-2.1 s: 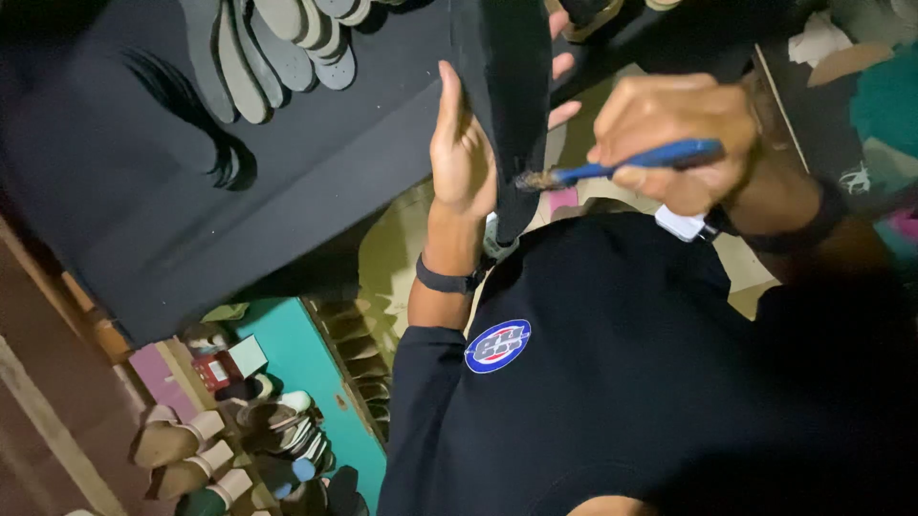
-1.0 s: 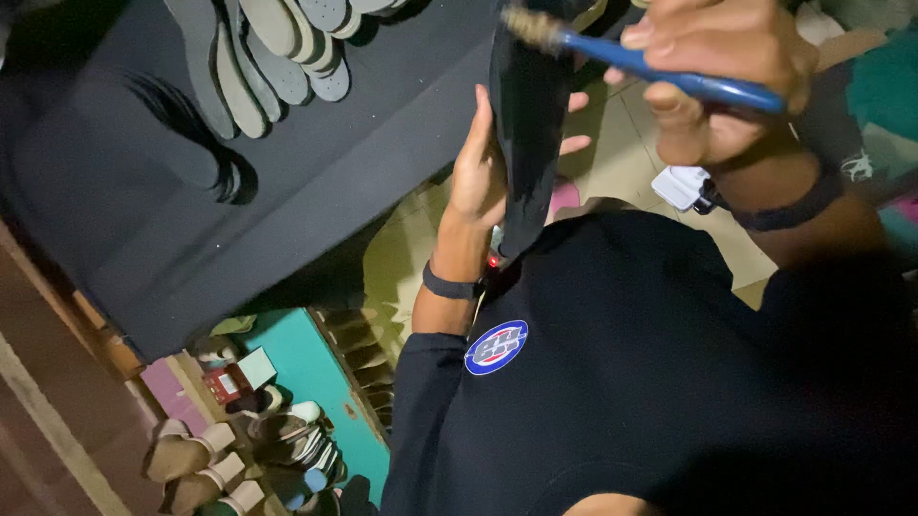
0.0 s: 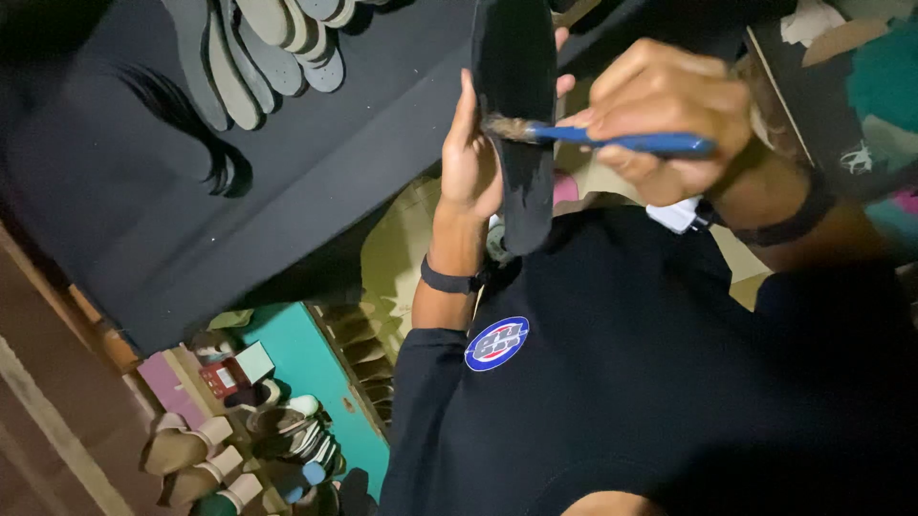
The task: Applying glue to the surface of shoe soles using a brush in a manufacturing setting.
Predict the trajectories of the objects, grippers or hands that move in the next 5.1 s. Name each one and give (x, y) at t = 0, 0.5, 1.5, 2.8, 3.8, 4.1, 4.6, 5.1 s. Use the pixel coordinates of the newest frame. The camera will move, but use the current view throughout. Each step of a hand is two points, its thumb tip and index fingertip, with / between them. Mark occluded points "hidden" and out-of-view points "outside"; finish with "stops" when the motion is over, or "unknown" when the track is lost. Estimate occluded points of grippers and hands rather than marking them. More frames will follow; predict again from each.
blue-handled glue brush: (600, 138) (616, 117) (633, 94) (601, 99) (625, 63) (604, 112) (617, 81) (578, 145)
left hand: (462, 80)/(526, 36) (461, 79)/(523, 41) (459, 78)/(531, 38) (470, 95)/(535, 59) (475, 101)/(524, 50) (462, 97)/(522, 67) (459, 93)/(515, 50) (452, 91)/(531, 80)
right hand: (603, 141)/(604, 123) (631, 107)/(626, 92) (648, 77)/(631, 69) (597, 115)/(615, 97) (597, 112)/(621, 77) (591, 152)/(612, 125) (609, 96)/(624, 83) (563, 172)/(584, 146)

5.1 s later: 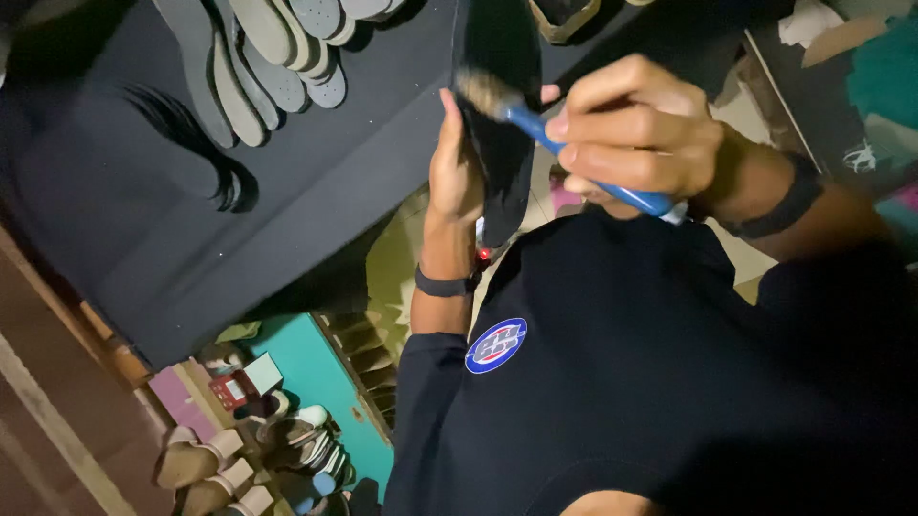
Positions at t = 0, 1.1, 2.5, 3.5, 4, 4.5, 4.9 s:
black shoe sole: (499, 89) (473, 85) (415, 133) (438, 105) (428, 95) (415, 97) (399, 106)
blue-handled glue brush: (565, 146) (542, 200) (536, 126) (558, 152) (534, 170) (521, 142) (505, 194)
left hand: (440, 95)/(519, 82) (402, 73)/(490, 31) (369, 153)/(431, 89) (388, 117)/(434, 56) (378, 114)/(424, 48) (376, 112)/(422, 59) (357, 117)/(402, 62)
right hand: (552, 173)/(571, 147) (544, 229)/(550, 214) (545, 161)/(544, 139) (564, 158)/(562, 137) (545, 196)/(544, 168) (535, 163)/(535, 142) (514, 215)/(511, 185)

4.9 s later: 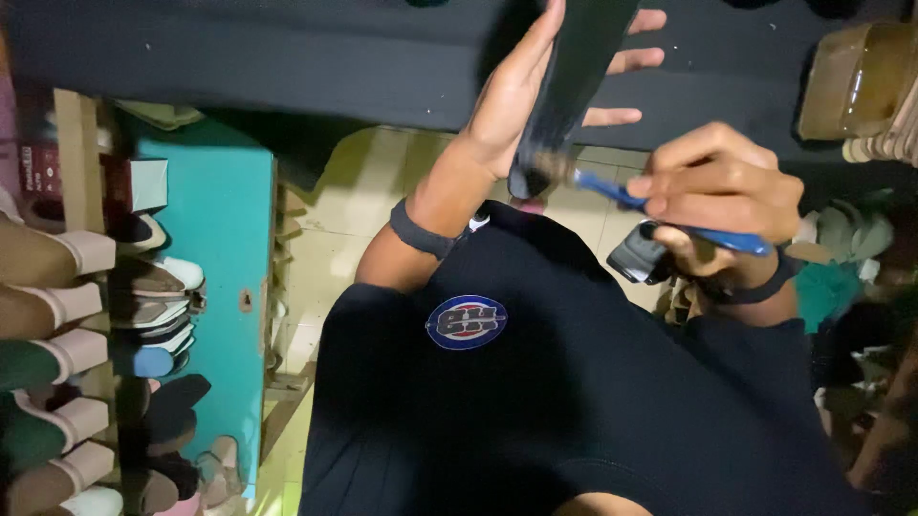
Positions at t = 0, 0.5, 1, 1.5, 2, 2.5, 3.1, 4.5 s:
black shoe sole: (588, 40) (559, 36) (558, 37) (564, 40) (565, 40) (540, 30) (528, 29) (593, 36)
blue-handled glue brush: (648, 205) (630, 220) (649, 200) (661, 216) (677, 197) (674, 164) (624, 213) (699, 211)
left hand: (549, 6)/(631, 8) outside outside outside/(612, 10) outside/(613, 9) outside outside outside/(637, 18)
right hand: (646, 229)/(654, 201) (625, 240)/(640, 216) (663, 228)/(675, 200) (656, 216)/(665, 200) (675, 208)/(676, 190) (683, 198)/(682, 172) (628, 222)/(636, 201) (732, 220)/(729, 206)

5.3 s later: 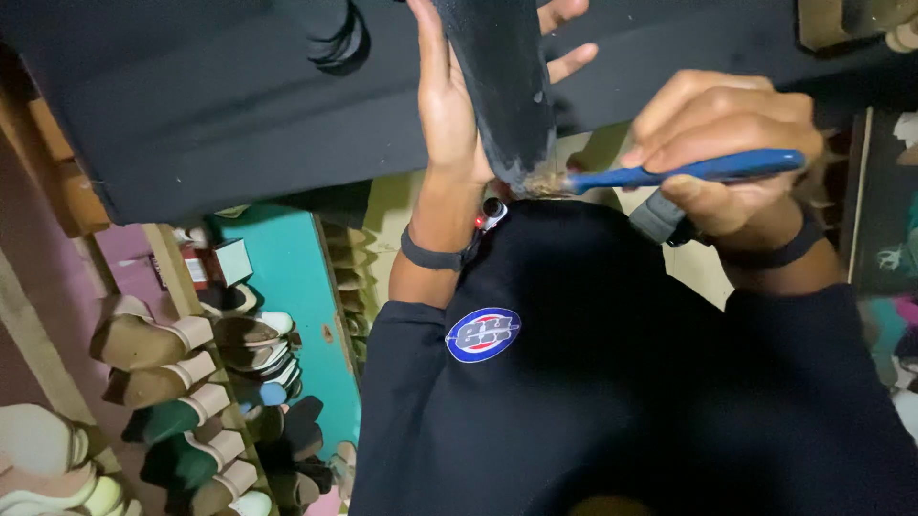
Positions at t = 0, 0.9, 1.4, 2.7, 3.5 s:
black shoe sole: (491, 32) (514, 24) outside (817, 58) outside
blue-handled glue brush: (660, 173) (683, 140) (823, 39) outside outside
left hand: (403, 13)/outside (430, 1)/outside outside (769, 56)/(826, 72) outside
right hand: (659, 183)/(657, 153) (704, 138)/(691, 126) (846, 57)/(897, 26) (820, 234)/(869, 212) (848, 469)/(893, 461)

